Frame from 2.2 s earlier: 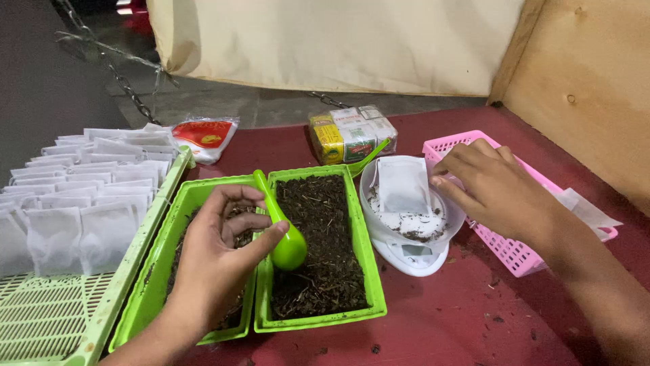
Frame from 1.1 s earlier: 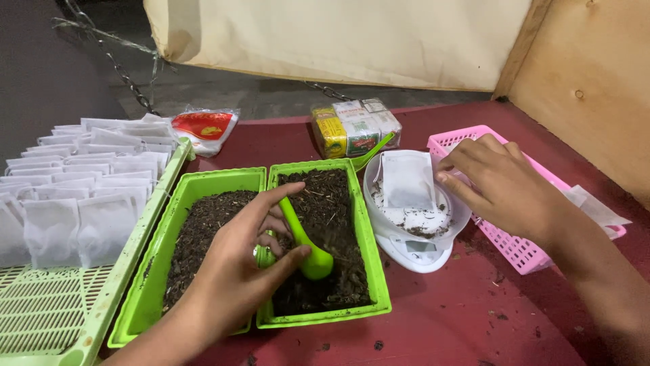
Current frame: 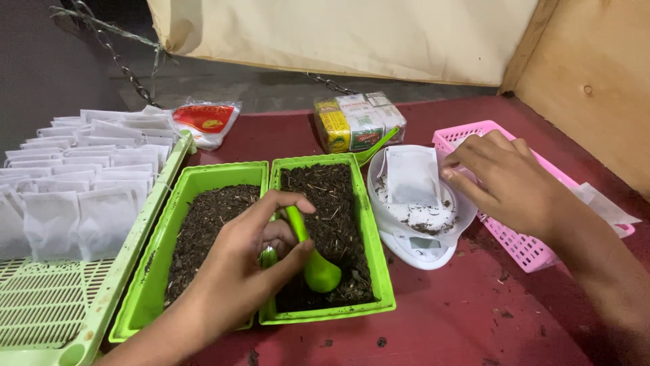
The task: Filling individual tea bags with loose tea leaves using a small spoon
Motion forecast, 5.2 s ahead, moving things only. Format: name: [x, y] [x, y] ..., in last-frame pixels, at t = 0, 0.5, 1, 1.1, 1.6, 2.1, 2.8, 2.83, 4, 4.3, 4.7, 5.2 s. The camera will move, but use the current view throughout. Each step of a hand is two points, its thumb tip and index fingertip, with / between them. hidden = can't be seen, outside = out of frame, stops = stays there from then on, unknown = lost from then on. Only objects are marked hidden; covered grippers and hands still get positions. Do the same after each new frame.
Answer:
green plastic spoon: [312, 256] [306, 238] [302, 232] [304, 247] [309, 246] [309, 238] [311, 242] [311, 242] [322, 248] [324, 256] [327, 256] [306, 234]
left hand: [314, 245]/[314, 216] [301, 235]/[301, 229] [289, 217]/[279, 170] [298, 228]/[297, 179] [303, 236]/[306, 243] [295, 223]/[289, 183] [306, 247]/[309, 239] [305, 244]/[308, 236] [312, 250]/[313, 248] [313, 245]/[311, 232] [315, 248]/[323, 248] [290, 228]/[306, 229]

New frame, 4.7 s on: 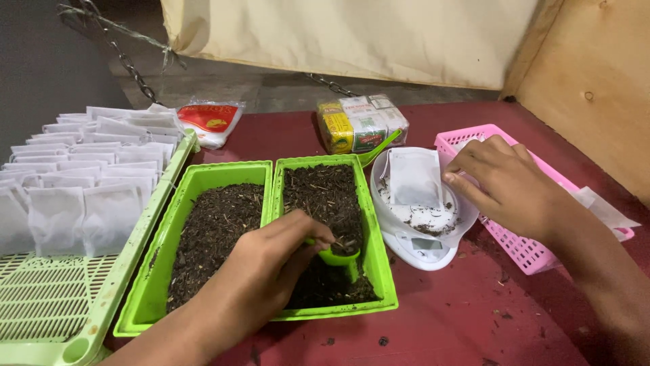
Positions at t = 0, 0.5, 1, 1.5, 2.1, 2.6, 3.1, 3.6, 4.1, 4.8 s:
green plastic spoon: [332, 254] [312, 232] [313, 252] [310, 241] [310, 230] [314, 246] [310, 230] [324, 265] [332, 216] [302, 248]
left hand: [320, 246]/[329, 246] [296, 225]/[312, 227] [299, 221]/[306, 207] [289, 234]/[310, 245] [286, 223]/[309, 243] [301, 224]/[320, 229] [296, 224]/[324, 217] [310, 237]/[331, 211] [266, 253]/[326, 228] [287, 210]/[306, 204]
right hand: [450, 181]/[451, 178] [450, 180]/[454, 182] [450, 181]/[454, 183] [450, 183]/[456, 183] [450, 181]/[453, 187] [450, 181]/[456, 187] stops

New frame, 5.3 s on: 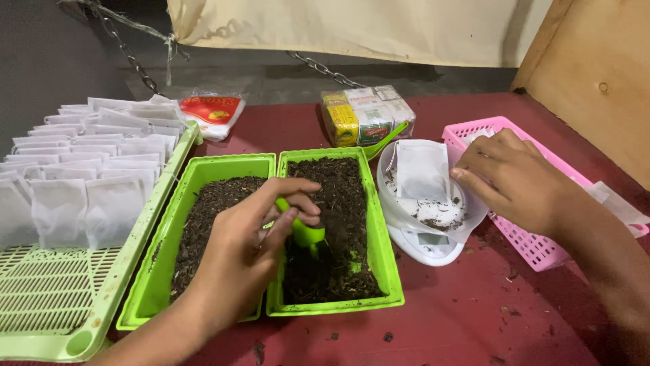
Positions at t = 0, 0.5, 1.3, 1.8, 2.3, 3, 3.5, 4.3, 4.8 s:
green plastic spoon: [302, 226] [297, 214] [322, 217] [273, 200] [296, 204] [320, 233] [327, 259] [333, 259] [333, 259]
filled white tea bag: [424, 171] [424, 171] [424, 171] [424, 171] [424, 171] [424, 171] [424, 171] [417, 167] [379, 191]
left hand: [294, 212]/[317, 193] [274, 200]/[287, 168] [283, 220]/[326, 224] [253, 189]/[277, 178] [275, 193]/[284, 179] [306, 226]/[331, 228] [333, 273]/[355, 232] [323, 238]/[331, 228] [326, 250]/[321, 196]
right hand: [458, 176]/[468, 184] [457, 176]/[472, 189] [458, 177]/[465, 186] [457, 178]/[470, 185] [456, 176]/[470, 188] [455, 179]/[469, 186] [463, 176]/[438, 169] [444, 178]/[439, 163] [427, 214]/[423, 192]

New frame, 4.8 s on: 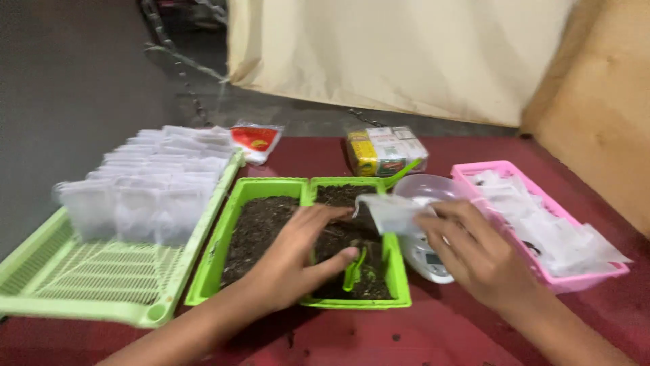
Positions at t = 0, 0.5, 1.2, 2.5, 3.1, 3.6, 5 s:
filled white tea bag: [394, 213] [273, 200] [127, 215] hidden [195, 215] stops
empty white drawstring tea bag: hidden hidden hidden hidden [520, 199] [518, 172] [370, 212]
left hand: [354, 253]/[351, 214] [250, 204]/[237, 209] [129, 219]/[132, 220] [217, 169]/[207, 147] [391, 214]/[390, 194] [388, 229]/[393, 218] [363, 222]/[348, 221]
right hand: [428, 232]/[425, 216] [301, 240]/[285, 205] [138, 226]/[142, 225] [543, 210]/[516, 194] [540, 196]/[522, 196] [548, 168]/[537, 159] [384, 238]/[399, 195]

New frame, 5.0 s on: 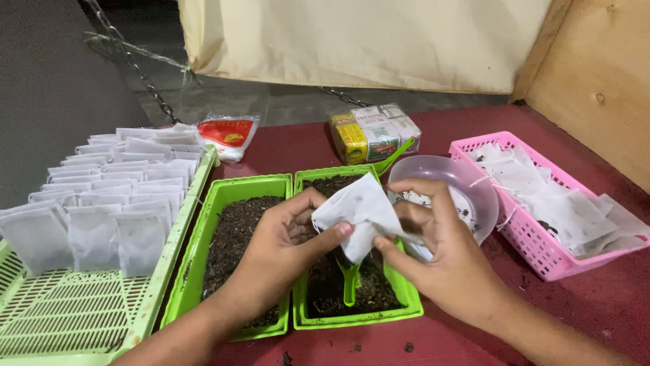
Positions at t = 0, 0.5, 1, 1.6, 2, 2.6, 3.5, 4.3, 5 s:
empty white drawstring tea bag: [357, 216] [359, 238] [353, 226] [312, 213] [314, 211] [307, 227] [305, 234] [337, 236] [336, 220]
left hand: [350, 229]/[332, 229] [355, 243]/[357, 244] [355, 254]/[336, 226] [342, 235]/[315, 228] [330, 216]/[348, 214] [328, 220]/[306, 193] [330, 228]/[308, 191] [317, 214]/[315, 198] [321, 226]/[326, 213]
right hand: [377, 244]/[391, 191] [393, 229]/[398, 197] [373, 248]/[379, 214] [357, 270]/[349, 256] [348, 290]/[331, 256] [348, 295]/[322, 266] [351, 290]/[324, 254] [360, 261]/[347, 250] [374, 251]/[353, 235]

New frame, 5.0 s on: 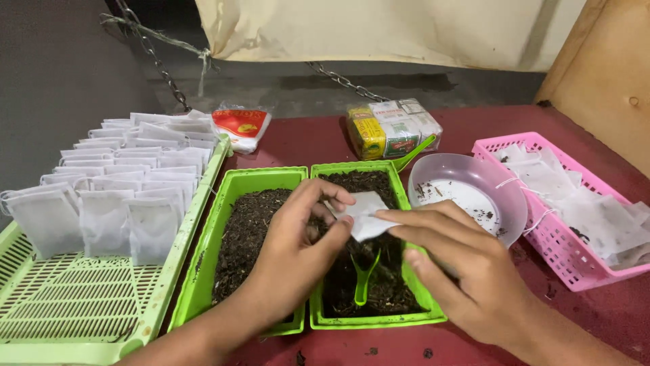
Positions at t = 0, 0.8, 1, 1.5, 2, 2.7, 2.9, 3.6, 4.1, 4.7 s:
empty white drawstring tea bag: [366, 216] [376, 243] [378, 248] [376, 243] [383, 236] [380, 255] [384, 245] [381, 248] [378, 249] [375, 247]
left hand: [348, 222]/[353, 208] [367, 226]/[380, 226] [370, 229]/[388, 213] [398, 273]/[393, 185] [391, 297]/[403, 193] [385, 297]/[398, 197] [399, 307]/[399, 191] [372, 269]/[393, 211] [366, 268]/[388, 208] [380, 277]/[383, 208]
right hand: [409, 251]/[384, 233] [424, 235]/[410, 225] [415, 243]/[399, 230] [415, 240]/[413, 238] [415, 237]/[422, 234] [407, 245]/[406, 234] [408, 248]/[417, 234] [408, 251]/[386, 258] [406, 264]/[390, 277] [401, 254]/[393, 242]

